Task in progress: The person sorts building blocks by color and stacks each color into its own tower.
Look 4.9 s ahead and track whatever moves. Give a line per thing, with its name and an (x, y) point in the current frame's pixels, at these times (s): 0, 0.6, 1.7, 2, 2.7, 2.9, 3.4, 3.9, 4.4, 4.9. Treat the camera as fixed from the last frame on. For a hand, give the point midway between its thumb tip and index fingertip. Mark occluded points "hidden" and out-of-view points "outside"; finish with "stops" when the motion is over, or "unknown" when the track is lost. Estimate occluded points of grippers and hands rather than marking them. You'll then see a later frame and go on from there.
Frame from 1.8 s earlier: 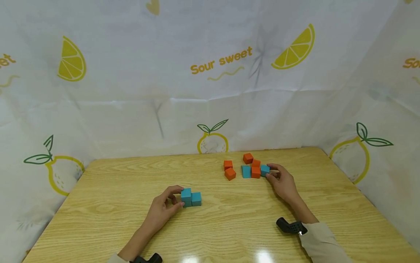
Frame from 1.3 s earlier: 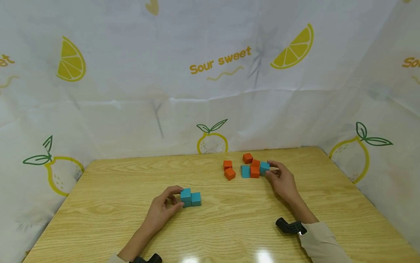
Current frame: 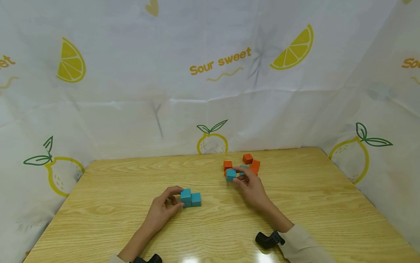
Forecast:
blue cube: (231, 175) (220, 180) (199, 190) (195, 193) stops
right hand: (239, 175) (227, 180) (206, 190) (203, 193) (202, 197) (201, 196) (202, 196) (202, 194) (218, 182) (239, 172)

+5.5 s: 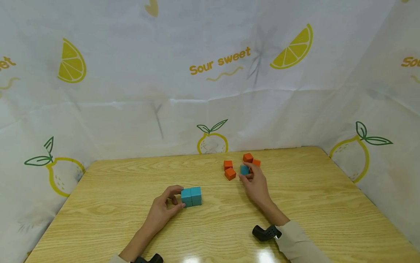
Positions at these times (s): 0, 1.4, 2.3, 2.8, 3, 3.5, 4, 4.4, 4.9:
blue triangular block: (244, 170) (244, 179) (251, 180) (249, 178) (245, 175) (229, 176) (214, 179) (202, 182) (194, 189)
right hand: (247, 170) (246, 180) (257, 180) (256, 178) (252, 176) (237, 178) (222, 179) (209, 183) (200, 189)

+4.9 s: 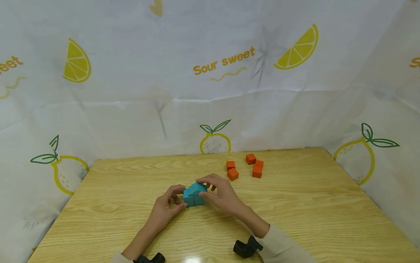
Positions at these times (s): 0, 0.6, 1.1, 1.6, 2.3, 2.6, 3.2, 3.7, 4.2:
left hand: (190, 197) (190, 197) (191, 197) (191, 197) (191, 197) (191, 197) (187, 195) (183, 201) (217, 215)
right hand: (202, 189) (198, 190) (198, 191) (198, 191) (198, 191) (198, 191) (206, 187) (225, 186) (242, 187)

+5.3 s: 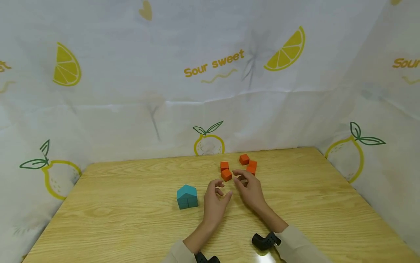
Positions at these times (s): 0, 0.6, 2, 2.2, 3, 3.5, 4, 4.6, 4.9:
orange cube: (226, 175) (226, 175) (226, 179) (227, 182) (225, 193) stops
left hand: (233, 187) (228, 179) (229, 179) (230, 182) (227, 193) stops
right hand: (239, 177) (236, 176) (235, 179) (236, 182) (233, 193) stops

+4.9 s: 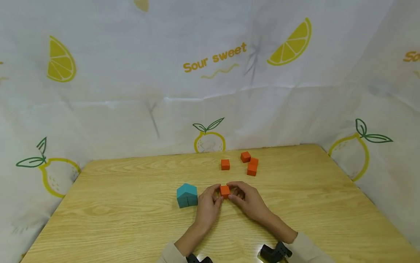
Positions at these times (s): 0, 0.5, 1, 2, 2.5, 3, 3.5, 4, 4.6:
orange cube: (252, 170) (252, 170) (252, 170) (251, 170) (249, 173) (240, 181) (237, 186) (235, 189) (235, 190)
right hand: (233, 192) (245, 178) (259, 169) (258, 171) (255, 173) (246, 182) (243, 187) (241, 190) (240, 191)

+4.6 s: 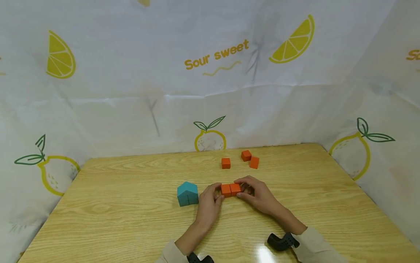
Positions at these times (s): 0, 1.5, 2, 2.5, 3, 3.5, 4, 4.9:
orange cube: (226, 163) (226, 163) (226, 163) (226, 163) (226, 163) (229, 165) (230, 166) (231, 174)
right hand: (241, 189) (245, 171) (238, 165) (234, 163) (233, 163) (235, 164) (238, 166) (239, 175)

